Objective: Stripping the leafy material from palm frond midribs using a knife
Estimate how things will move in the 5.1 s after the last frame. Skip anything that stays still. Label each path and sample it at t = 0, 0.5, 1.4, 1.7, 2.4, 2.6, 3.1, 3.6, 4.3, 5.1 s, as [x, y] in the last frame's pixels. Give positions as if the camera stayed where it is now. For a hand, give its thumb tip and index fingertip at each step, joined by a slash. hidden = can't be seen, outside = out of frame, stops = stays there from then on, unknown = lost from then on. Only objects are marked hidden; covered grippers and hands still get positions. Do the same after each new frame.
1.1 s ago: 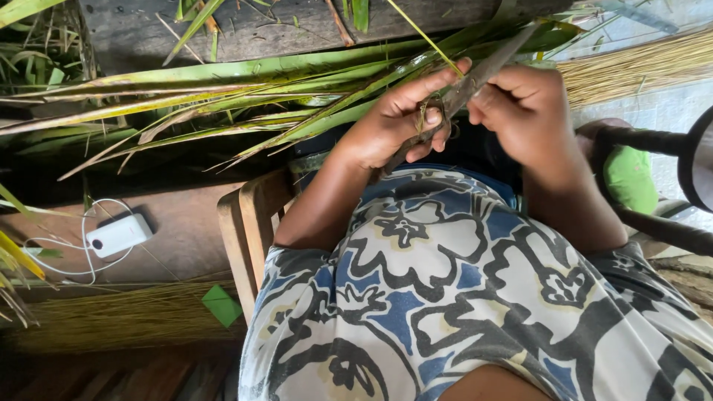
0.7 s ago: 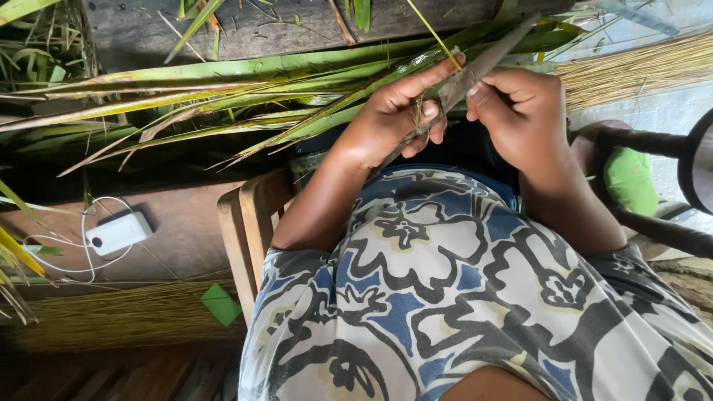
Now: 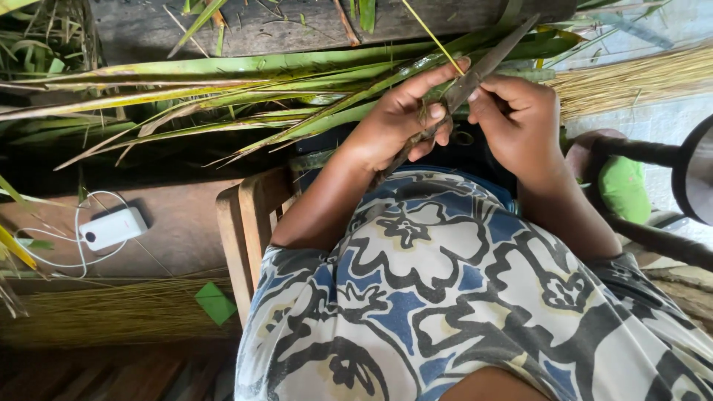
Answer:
metal knife: [459, 92] [411, 72] [237, 100] [195, 76] [430, 96] [443, 102] [439, 118] [434, 94] [433, 93] [413, 89]
thin yellow-green palm midrib: [437, 41] [428, 52] hidden hidden [406, 57] [411, 53] [394, 61] [411, 50] [408, 49] [395, 51]
left hand: [441, 110]/[459, 65] [404, 88]/[414, 40] [216, 61]/[198, 33] [187, 64]/[147, 31] [415, 115]/[425, 72] [427, 122]/[435, 70] [418, 130]/[435, 86] [417, 111]/[424, 66] [415, 114]/[431, 76] [400, 113]/[408, 71]
right hand: [473, 89]/[462, 93] [505, 109]/[494, 103] unknown

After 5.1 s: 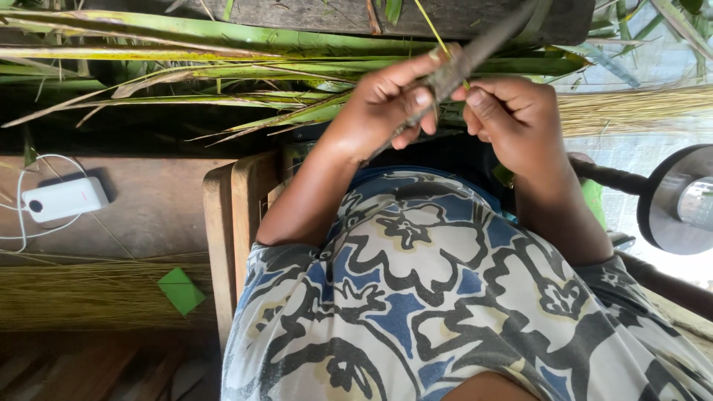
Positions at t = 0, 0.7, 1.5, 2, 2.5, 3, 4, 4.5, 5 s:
metal knife: [448, 78] [456, 77] [450, 99] [393, 38] [460, 72] [465, 80] [492, 96] [478, 110] [467, 99]
thin yellow-green palm midrib: [437, 36] [430, 31] [427, 40] [443, 38] [415, 9] [446, 16] outside [405, 59] [343, 28]
left hand: [429, 101]/[446, 59] [439, 102]/[460, 55] [429, 113]/[458, 71] [403, 73]/[416, 12] [447, 93]/[462, 47] [445, 101]/[465, 55] [466, 113]/[496, 68] [454, 124]/[491, 86] [448, 117]/[477, 74]
right hand: [471, 93]/[466, 112] [474, 90]/[464, 93] [466, 99]/[471, 126] [472, 91]/[454, 93] [472, 77]/[469, 64] [476, 80]/[469, 98] [506, 98]/[498, 99] [580, 104]/[581, 79] [644, 159]/outside

